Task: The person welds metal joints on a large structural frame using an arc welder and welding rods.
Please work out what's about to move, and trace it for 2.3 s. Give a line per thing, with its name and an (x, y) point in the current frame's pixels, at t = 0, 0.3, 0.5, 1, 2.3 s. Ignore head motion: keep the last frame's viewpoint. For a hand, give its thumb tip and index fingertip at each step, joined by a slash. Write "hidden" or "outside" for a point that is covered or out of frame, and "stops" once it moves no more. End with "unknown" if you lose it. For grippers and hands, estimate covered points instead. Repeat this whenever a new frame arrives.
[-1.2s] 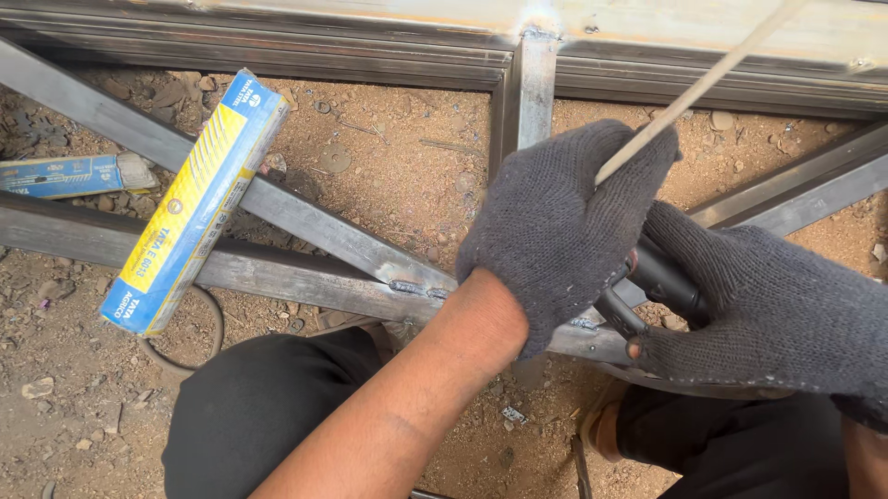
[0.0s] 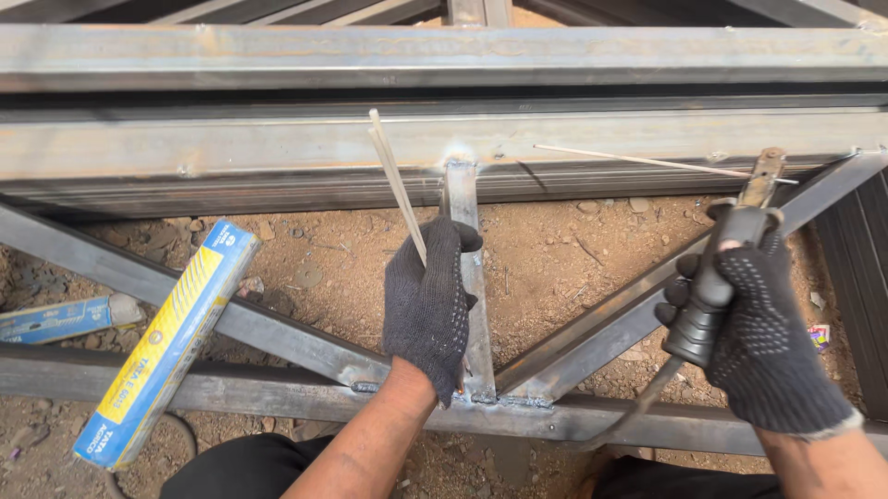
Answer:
black electrode holder with cable: (724, 263) (653, 253) (615, 277) (580, 290) (700, 315)
bunch of spare welding rods: (416, 236) (441, 244) (482, 270) (499, 273) (522, 294)
single welding rod: (666, 164) (615, 162) (611, 179) (596, 208) (728, 201)
left hand: (451, 226)/(477, 247) (469, 224)/(491, 238) (508, 246)/(521, 257) (532, 252)/(533, 263) (561, 282)/(561, 284)
right hand: (728, 251)/(724, 238) (633, 243)/(676, 219) (605, 255)/(633, 244) (564, 269)/(579, 271) (693, 279)/(710, 271)

